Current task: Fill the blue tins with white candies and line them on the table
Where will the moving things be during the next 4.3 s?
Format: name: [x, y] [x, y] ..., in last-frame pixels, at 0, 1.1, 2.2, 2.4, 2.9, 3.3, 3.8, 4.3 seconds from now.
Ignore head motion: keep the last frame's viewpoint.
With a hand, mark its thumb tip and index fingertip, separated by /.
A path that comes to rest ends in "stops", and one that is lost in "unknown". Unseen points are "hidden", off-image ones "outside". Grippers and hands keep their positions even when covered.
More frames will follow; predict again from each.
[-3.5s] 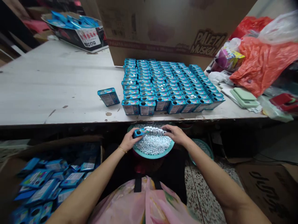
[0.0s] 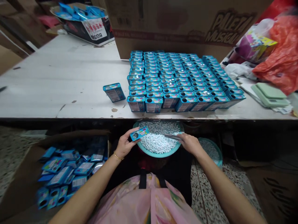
metal scoop: [173, 136] [157, 133] [164, 137] [162, 138] [169, 140] [162, 140] [169, 136] [162, 134]
blue candy tin: [139, 134] [147, 132] [113, 106] [113, 98] stops
blue candy tin: hidden hidden hidden hidden hidden [77, 168] [110, 175] [122, 150]
left hand: [139, 140]/[138, 130] [148, 137]/[148, 129] [112, 108]/[109, 102] [106, 107]/[97, 101] unknown
right hand: [180, 141]/[177, 136] [167, 136]/[163, 131] [172, 141]/[168, 137] [170, 142]/[168, 138] [174, 146]/[175, 140] [166, 146]/[168, 140] [175, 140]/[173, 135] [163, 137]/[162, 133]

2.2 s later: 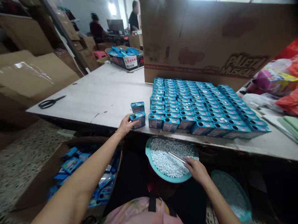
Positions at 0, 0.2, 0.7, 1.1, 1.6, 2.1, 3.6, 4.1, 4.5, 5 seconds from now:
metal scoop: [178, 158] [176, 159] [182, 163] [176, 160] [183, 158] [175, 154] [177, 147] [183, 159] [176, 155] [176, 149]
blue candy tin: [138, 120] [138, 113] stops
blue candy tin: hidden hidden hidden [92, 172] [122, 187] [138, 162] [167, 148] [159, 150] [163, 150] [161, 147]
left hand: [138, 122]/[136, 116] [131, 120]/[126, 114] unknown
right hand: [187, 164]/[183, 159] [184, 165]/[182, 159] [189, 171]/[189, 164] [180, 168]/[182, 162] [190, 164]/[188, 158] [177, 158]/[175, 153] [185, 149]/[181, 147] [190, 162]/[187, 158] [179, 159]/[177, 153] [186, 155]/[181, 148]

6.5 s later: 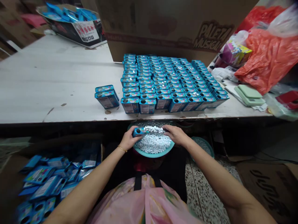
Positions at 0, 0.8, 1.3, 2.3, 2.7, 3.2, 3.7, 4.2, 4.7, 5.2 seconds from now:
metal scoop: [156, 129] [158, 129] [156, 133] [151, 130] [155, 129] [158, 134] [159, 141] [160, 143] [159, 143] [158, 142]
blue candy tin: [139, 132] [142, 130] [139, 132] [140, 133] [142, 133] [129, 134] [107, 107] stops
left hand: [142, 137]/[139, 129] [143, 136]/[141, 128] [141, 134]/[138, 128] [144, 137]/[143, 129] [143, 137]/[143, 129] [129, 139]/[127, 131] [106, 110]/[99, 105] [69, 172]/[63, 174] [54, 189]/[39, 192] [55, 190]/[52, 183]
right hand: [164, 134]/[161, 129] [166, 131]/[163, 127] [159, 136]/[158, 134] [159, 131]/[156, 128] [163, 130]/[159, 126] [170, 137]/[166, 132] [167, 143]/[164, 140] [167, 148]/[166, 142] unknown

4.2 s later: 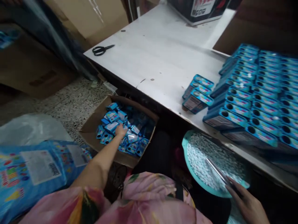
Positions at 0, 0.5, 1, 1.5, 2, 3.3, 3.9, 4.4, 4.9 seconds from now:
metal scoop: [218, 172] [218, 172] [217, 171] [230, 176] [217, 159] [251, 180] [224, 160] [241, 169] [250, 179]
blue candy tin: hidden hidden [120, 128] [162, 143] [193, 147] [207, 145] [203, 143] [209, 148] [209, 147]
left hand: [129, 127]/[126, 125] [116, 128]/[110, 124] [121, 135]/[120, 127] [163, 140]/[160, 131] [191, 141]/[190, 140] [201, 140]/[200, 140] [196, 139]/[197, 138] [202, 142]/[201, 142] [201, 142]/[199, 140]

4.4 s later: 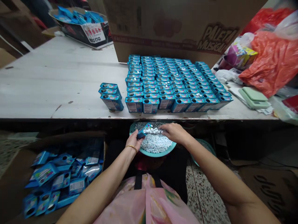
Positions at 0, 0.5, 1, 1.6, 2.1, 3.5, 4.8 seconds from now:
metal scoop: [156, 130] [167, 132] [156, 133] [155, 129] [159, 127] [155, 129] [160, 137]
blue candy tin: [144, 131] [144, 130] [139, 130] [144, 129] [143, 129] [145, 130] [113, 109]
left hand: [138, 130]/[137, 131] [137, 130]/[136, 130] [133, 131]/[133, 130] [137, 129]/[137, 128] [137, 129]/[136, 129] [138, 130]/[137, 130] [102, 107]/[106, 106]
right hand: [163, 133]/[159, 128] [174, 134]/[172, 132] [162, 137]/[161, 133] [163, 131]/[159, 127] [170, 129]/[168, 129] [162, 130]/[161, 130] [169, 141]/[165, 136]

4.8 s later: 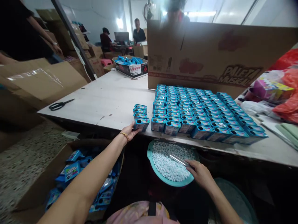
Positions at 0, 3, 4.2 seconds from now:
metal scoop: [179, 161] [176, 173] [186, 165]
blue candy tin: [142, 124] [151, 95] [151, 95]
blue candy tin: hidden [74, 171] [134, 186]
left hand: [135, 121]/[137, 121] [79, 183]/[81, 181] [123, 201]/[138, 186]
right hand: [189, 167]/[185, 161] [182, 184]/[184, 179] [191, 169]/[189, 165]

